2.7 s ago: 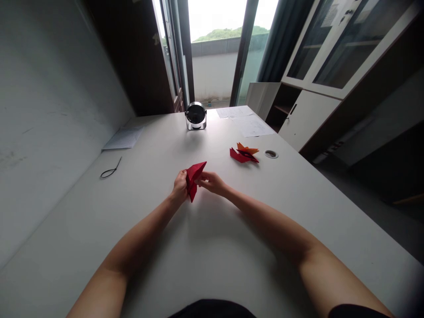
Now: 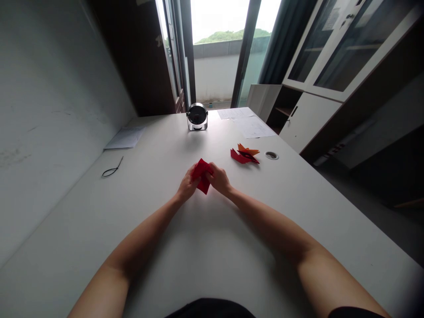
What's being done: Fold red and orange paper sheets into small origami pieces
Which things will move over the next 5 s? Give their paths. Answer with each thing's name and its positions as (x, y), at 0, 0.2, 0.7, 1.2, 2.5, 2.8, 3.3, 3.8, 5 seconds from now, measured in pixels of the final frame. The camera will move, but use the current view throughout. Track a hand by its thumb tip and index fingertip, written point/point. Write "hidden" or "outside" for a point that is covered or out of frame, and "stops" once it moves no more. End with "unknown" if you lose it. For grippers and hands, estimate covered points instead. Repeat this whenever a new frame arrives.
red folded origami paper: (202, 175) (199, 177) (197, 174) (201, 172) (199, 172) (203, 176) (201, 183) stops
left hand: (201, 179)/(197, 166) (194, 176)/(195, 166) (191, 172)/(190, 169) (193, 174)/(195, 167) (190, 170)/(192, 169) (197, 175)/(196, 164) (197, 174)/(199, 176) (197, 175)/(198, 177) (193, 172)/(195, 175)

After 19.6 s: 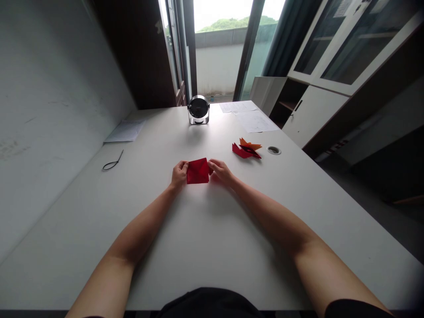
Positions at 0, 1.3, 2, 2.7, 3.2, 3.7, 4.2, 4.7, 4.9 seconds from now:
left hand: (189, 163)/(190, 166) (188, 162)/(190, 164) (198, 168)/(194, 161) (196, 169)/(196, 161) (200, 171)/(203, 168) (195, 166)/(200, 170) stops

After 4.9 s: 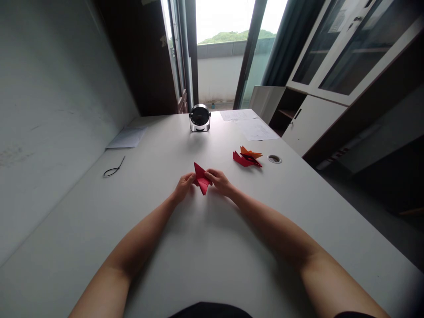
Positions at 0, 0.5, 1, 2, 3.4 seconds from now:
left hand: (196, 174)/(201, 179) (199, 179)/(201, 178) (199, 176)/(198, 176) (197, 178)/(197, 170) (198, 176)/(197, 169)
right hand: (205, 173)/(205, 179) (203, 175)/(204, 179) (200, 183)/(202, 182) (207, 178)/(205, 177) (206, 175)/(204, 172)

